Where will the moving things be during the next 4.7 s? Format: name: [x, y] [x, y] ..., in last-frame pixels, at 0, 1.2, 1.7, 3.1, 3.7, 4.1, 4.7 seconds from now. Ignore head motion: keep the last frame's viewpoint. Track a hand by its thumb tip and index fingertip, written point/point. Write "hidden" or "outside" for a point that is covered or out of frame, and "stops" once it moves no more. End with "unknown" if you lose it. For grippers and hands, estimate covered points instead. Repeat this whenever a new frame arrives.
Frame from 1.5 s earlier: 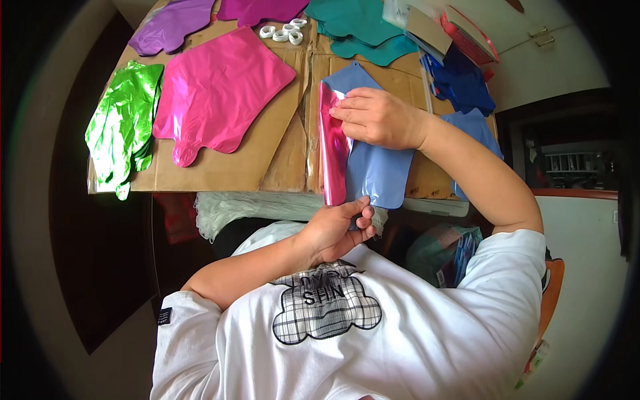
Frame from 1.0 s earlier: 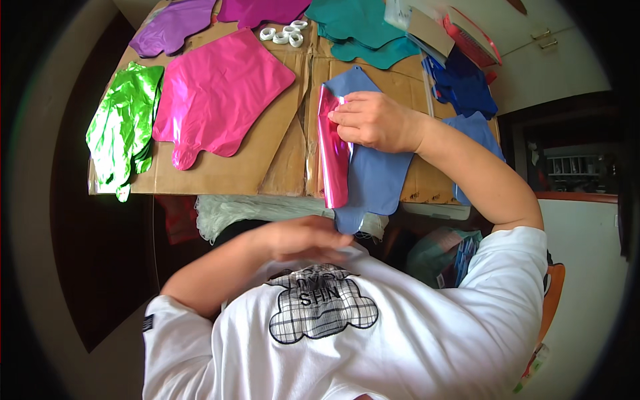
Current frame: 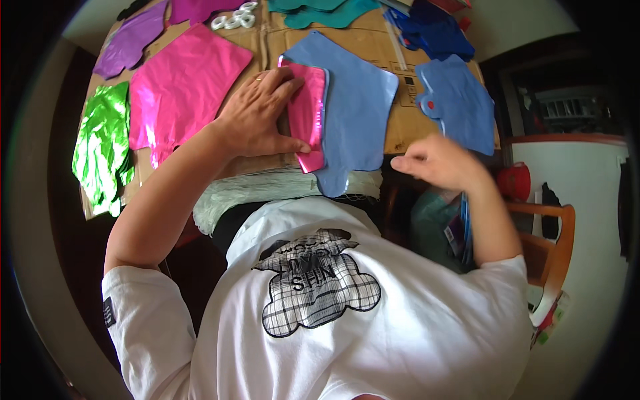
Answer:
pink and blue foil balloon bundle: [335, 112] [317, 112] [321, 112] [326, 108] [335, 97] [337, 118] [350, 180]
left hand: [299, 145]/[301, 77] [305, 142]/[300, 64] [307, 144]/[303, 75] [308, 144]/[303, 74] [320, 107]/[330, 100] [316, 120]/[325, 110] [292, 115]/[342, 106]
right hand: [397, 170]/[411, 168] [308, 101]/[318, 96] [317, 99]/[312, 90] [323, 92]/[324, 90] [351, 97]/[343, 96] [369, 130]/[352, 131] [397, 135]/[377, 139]

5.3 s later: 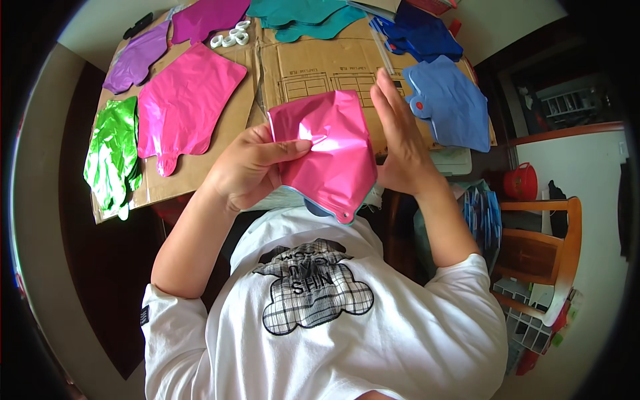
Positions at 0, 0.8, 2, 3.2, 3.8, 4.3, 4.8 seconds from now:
pink and blue foil balloon bundle: [324, 152] [319, 155] [329, 198] [325, 134] [293, 168] [295, 168] [345, 116]
left hand: [304, 140]/[317, 124] [296, 152]/[307, 153] [281, 162]/[304, 156] [303, 149]/[316, 146] [296, 171]/[308, 171] [285, 165]/[304, 167] [312, 133]/[330, 136]
right hand: [361, 140]/[374, 83] [344, 157]/[335, 158] [378, 171]/[354, 163] [341, 153]/[335, 150] [307, 177]/[277, 142] [304, 182]/[278, 140] [356, 137]/[341, 116]

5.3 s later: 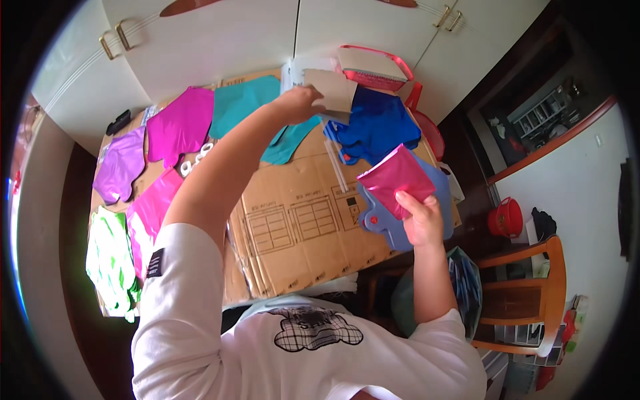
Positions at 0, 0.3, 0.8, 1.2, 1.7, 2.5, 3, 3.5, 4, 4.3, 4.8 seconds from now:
pink and blue foil balloon bundle: [396, 180] [404, 181] [330, 220] [287, 270] [283, 273] [267, 286] [263, 283] [265, 286] [283, 279] [284, 280] [288, 288]
cardboard backing card with blue barcode flap: [330, 92] [336, 94] [280, 259] [285, 256] [278, 263] [275, 262] [277, 259] [276, 260] [280, 269] [282, 270] [286, 277]
small white ribbon roll: [208, 168] [208, 168] [208, 168] [208, 168] [208, 168] [208, 168] [208, 168] [208, 168] [214, 163] [230, 192] [301, 272]
left hand: [320, 102]/[320, 100] [319, 113]/[318, 112] [272, 296]/[274, 290] [285, 313]/[281, 295] [283, 297]/[290, 291] [276, 290]/[283, 285] [282, 292]/[293, 288] [282, 292]/[291, 288] [280, 297]/[290, 296] [279, 299]/[289, 297] [279, 304]/[288, 298]
right hand: [400, 191]/[403, 184] [405, 192]/[410, 183] [345, 231]/[340, 223] [297, 277]/[293, 270] [295, 285]/[295, 282] [283, 311]/[248, 279] [287, 306]/[250, 277] [283, 310]/[249, 284] [219, 164]/[221, 162] [239, 195]/[239, 191] [305, 265]/[308, 264]

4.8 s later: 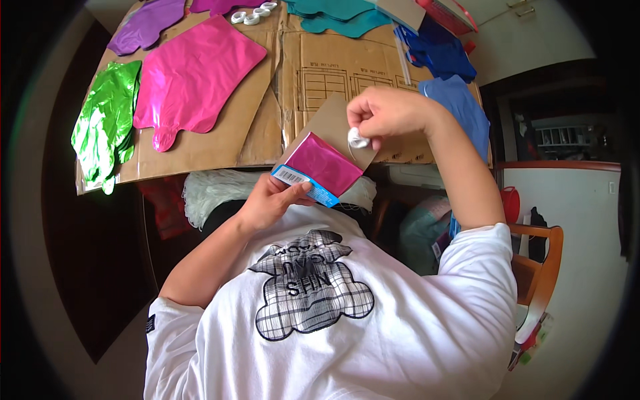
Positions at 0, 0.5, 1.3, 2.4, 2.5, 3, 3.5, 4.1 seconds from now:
pink and blue foil balloon bundle: [323, 166] [322, 171] [320, 156] [315, 152] [312, 155] [310, 157] [310, 156] [308, 175]
cardboard backing card with blue barcode flap: [326, 150] [318, 151] [316, 144] [319, 139] [317, 143] [317, 142] [316, 142] [314, 160]
left hand: [308, 183]/[318, 180] [307, 185]/[316, 183] [310, 178]/[317, 179] [299, 169]/[309, 174] [297, 171]/[306, 179] [295, 173]/[302, 181] [295, 170]/[303, 179] [291, 191]/[302, 191]
right hand: [361, 135]/[362, 136] [338, 163]/[330, 165] [321, 148]/[323, 133] [332, 96]/[309, 76] [357, 10]/[353, 12] outside outside [407, 38]/[402, 47]

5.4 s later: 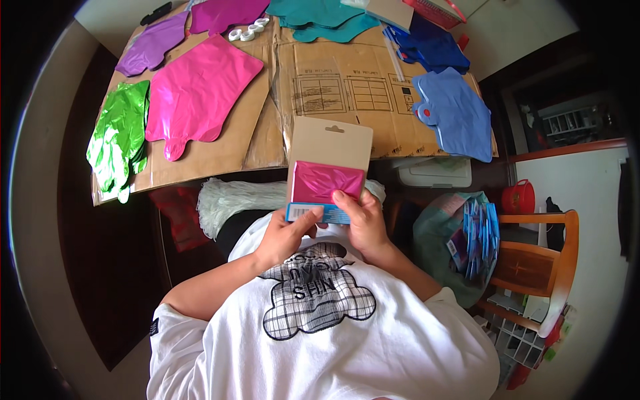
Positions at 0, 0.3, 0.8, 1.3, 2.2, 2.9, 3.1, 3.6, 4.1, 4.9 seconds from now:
pink and blue foil balloon bundle: [327, 184] [380, 193] [353, 200] [353, 184] [329, 180] [329, 182] [331, 179] [327, 177] [328, 176] [321, 190]
cardboard backing card with blue barcode flap: [329, 168] [374, 179] [339, 189] [346, 174] [325, 169] [328, 171] [328, 169] [323, 167] [322, 166] [317, 179]
clear plastic packaging bag: [320, 105] [320, 105] [328, 106] [321, 101] [313, 104] [312, 107] [312, 109] [310, 109] [315, 102] [309, 114]
left hand: [318, 207]/[323, 216] [294, 162]/[292, 154] [301, 138]/[303, 131] [298, 145]/[298, 138] [302, 150]/[317, 127] [299, 162]/[306, 151] [303, 162]/[306, 152] [308, 160]/[314, 149] [318, 163]/[327, 148] [310, 180]/[324, 159]
right hand: [338, 193]/[330, 188] [396, 195]/[385, 183] [370, 196]/[350, 191] [369, 181]/[361, 179] [345, 179]/[339, 179] [343, 182]/[335, 181] [344, 182]/[335, 179] [335, 179]/[326, 179] [331, 174]/[324, 175] [328, 191]/[323, 181]

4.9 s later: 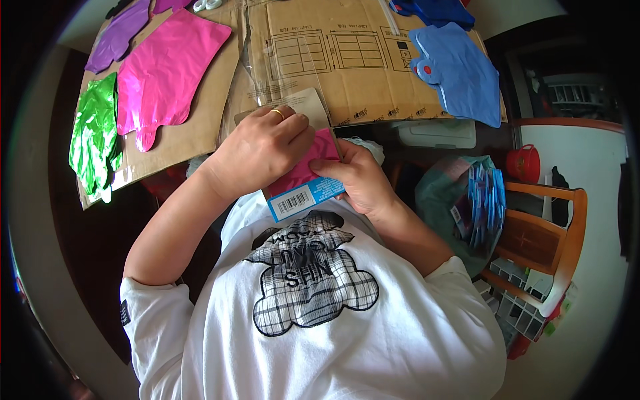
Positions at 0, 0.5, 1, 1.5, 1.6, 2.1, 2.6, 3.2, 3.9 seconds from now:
pink and blue foil balloon bundle: [306, 163] [302, 154] [298, 145] [290, 140] [293, 140] [286, 129] [284, 130] [273, 116] [272, 116]
cardboard backing card with blue barcode flap: [300, 151] [298, 143] [293, 136] [286, 130] [287, 129] [279, 117] [279, 118] [268, 107] [268, 107]
clear plastic packaging bag: [280, 80] [279, 81] [279, 87] [273, 88] [273, 87] [269, 92] [270, 95] [264, 98] [263, 96]
left hand: [291, 153]/[306, 129] [265, 154]/[279, 130] [234, 162]/[238, 152] [274, 146]/[283, 142] [276, 145]/[283, 140] [246, 141]/[276, 131] [284, 151]/[294, 141] [276, 156]/[290, 146] [254, 149]/[264, 144]
right hand: [313, 163]/[308, 152] [312, 154]/[309, 147] [313, 145]/[310, 144] [327, 146]/[344, 121] [319, 177]/[319, 139] [310, 158]/[298, 143] [309, 160]/[295, 144] [296, 151]/[283, 129] [298, 153]/[284, 132]

